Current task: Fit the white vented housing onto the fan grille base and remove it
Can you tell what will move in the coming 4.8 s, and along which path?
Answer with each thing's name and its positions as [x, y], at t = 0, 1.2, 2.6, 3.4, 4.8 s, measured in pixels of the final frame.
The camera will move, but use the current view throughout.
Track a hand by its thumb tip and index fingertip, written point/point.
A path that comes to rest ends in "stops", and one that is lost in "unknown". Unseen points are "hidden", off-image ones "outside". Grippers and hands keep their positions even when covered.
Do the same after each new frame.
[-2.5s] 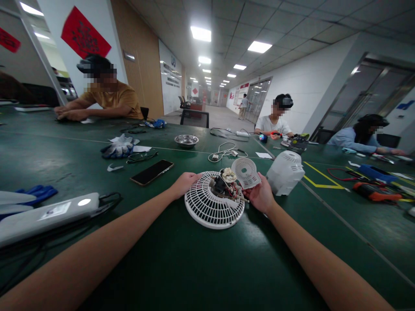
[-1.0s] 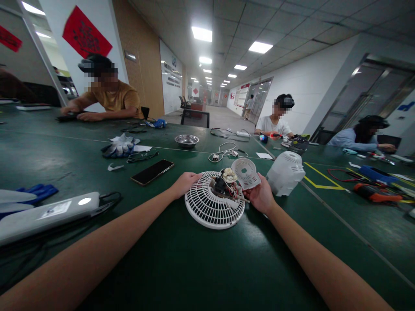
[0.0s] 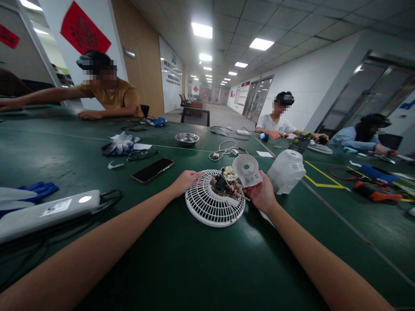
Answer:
small white vented dome housing: [247, 170] [229, 182] [227, 182] [227, 182] [232, 175]
left hand: [205, 172]/[204, 179] [221, 193]/[218, 181] [220, 202]/[221, 160] [224, 205]/[225, 167] [204, 173]/[205, 167]
right hand: [258, 171]/[249, 171] [234, 193]/[236, 169] [232, 201]/[236, 169] [236, 204]/[233, 171] [247, 183]/[248, 164]

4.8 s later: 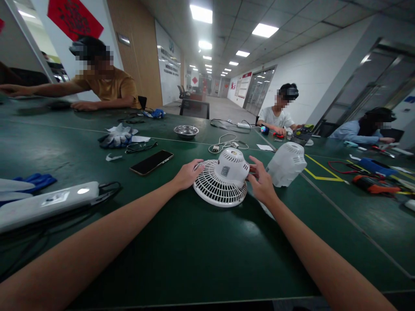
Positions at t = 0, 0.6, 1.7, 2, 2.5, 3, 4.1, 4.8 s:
round white fan grille base with motor: [220, 183] [220, 183] [223, 167] [223, 173] stops
small white vented dome housing: [232, 167] [232, 167] [235, 172] [236, 176] [261, 166] [262, 171] [262, 171] hidden
large white plastic shell: [287, 164] [287, 164] [287, 164] [287, 164] [287, 164] [289, 163] [288, 148] [282, 155]
left hand: [204, 165]/[204, 160] [204, 166]/[205, 161] [204, 165]/[205, 163] [208, 169]/[207, 168] stops
right hand: [247, 175]/[249, 156] [236, 183]/[243, 158] [243, 172]/[236, 174] [241, 171]/[231, 173] [256, 173]/[265, 160] [282, 166]/[305, 150] [273, 161]/[294, 156] [274, 163]/[294, 157]

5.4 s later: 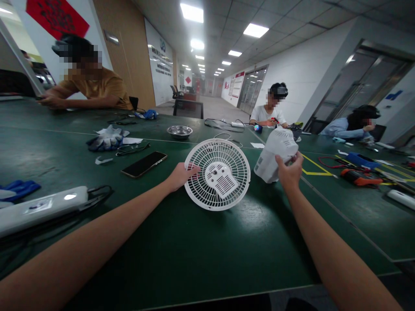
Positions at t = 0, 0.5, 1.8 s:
right hand: [276, 157]/[294, 150] [280, 156]/[298, 147] [243, 165]/[241, 169]

